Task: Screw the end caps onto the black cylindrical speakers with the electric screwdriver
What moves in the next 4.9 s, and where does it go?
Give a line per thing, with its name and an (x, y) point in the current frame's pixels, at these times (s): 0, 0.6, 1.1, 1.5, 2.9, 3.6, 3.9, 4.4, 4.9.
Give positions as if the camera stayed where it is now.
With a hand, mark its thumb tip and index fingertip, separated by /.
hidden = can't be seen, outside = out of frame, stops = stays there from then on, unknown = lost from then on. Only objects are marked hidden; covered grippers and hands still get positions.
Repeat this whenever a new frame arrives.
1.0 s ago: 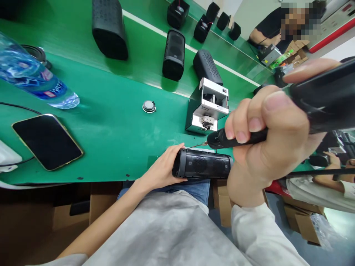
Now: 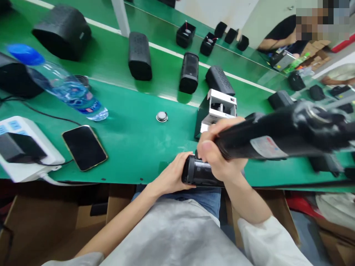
black electric screwdriver: (283, 106) (327, 83) (327, 95) (341, 131) (348, 116) (300, 87) (320, 111) (325, 128) (282, 147)
black cylindrical speaker: (204, 172) (213, 173) stops

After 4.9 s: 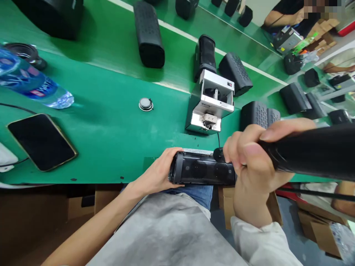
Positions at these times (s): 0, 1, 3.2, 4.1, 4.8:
black electric screwdriver: (294, 150) outside hidden outside outside
right hand: (232, 142)/(265, 134) (332, 65)/(324, 58) unknown

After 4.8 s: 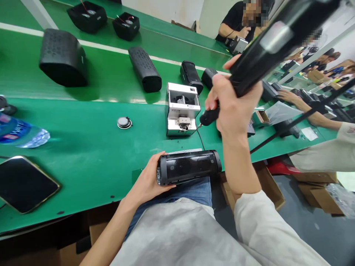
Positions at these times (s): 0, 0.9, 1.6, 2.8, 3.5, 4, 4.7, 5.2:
black electric screwdriver: (258, 59) hidden (241, 112) hidden (309, 103) (317, 119) (275, 124) (275, 121)

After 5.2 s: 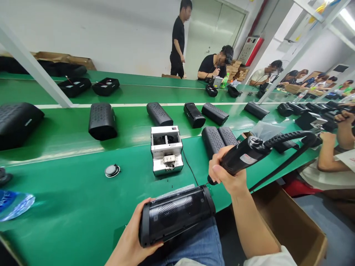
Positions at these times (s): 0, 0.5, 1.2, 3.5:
black electric screwdriver: (240, 158) (235, 158) (181, 122) hidden
black cylindrical speaker: (177, 214) (178, 214) (180, 214) (169, 219)
right hand: (213, 166)/(220, 160) (213, 166)/(216, 157) (155, 124)/(169, 123) unknown

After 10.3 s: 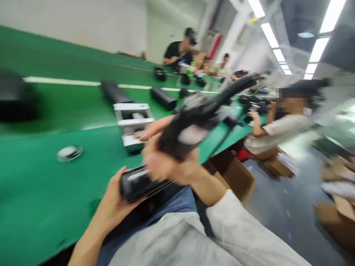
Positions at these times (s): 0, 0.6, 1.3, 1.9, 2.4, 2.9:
black electric screwdriver: (183, 133) (152, 84) (180, 92) (190, 84) (148, 84) (148, 89)
right hand: (130, 163)/(144, 141) (129, 88)/(138, 92) (156, 84)/(162, 88) (169, 75)/(175, 77) (129, 86)/(139, 91) (130, 90)/(139, 95)

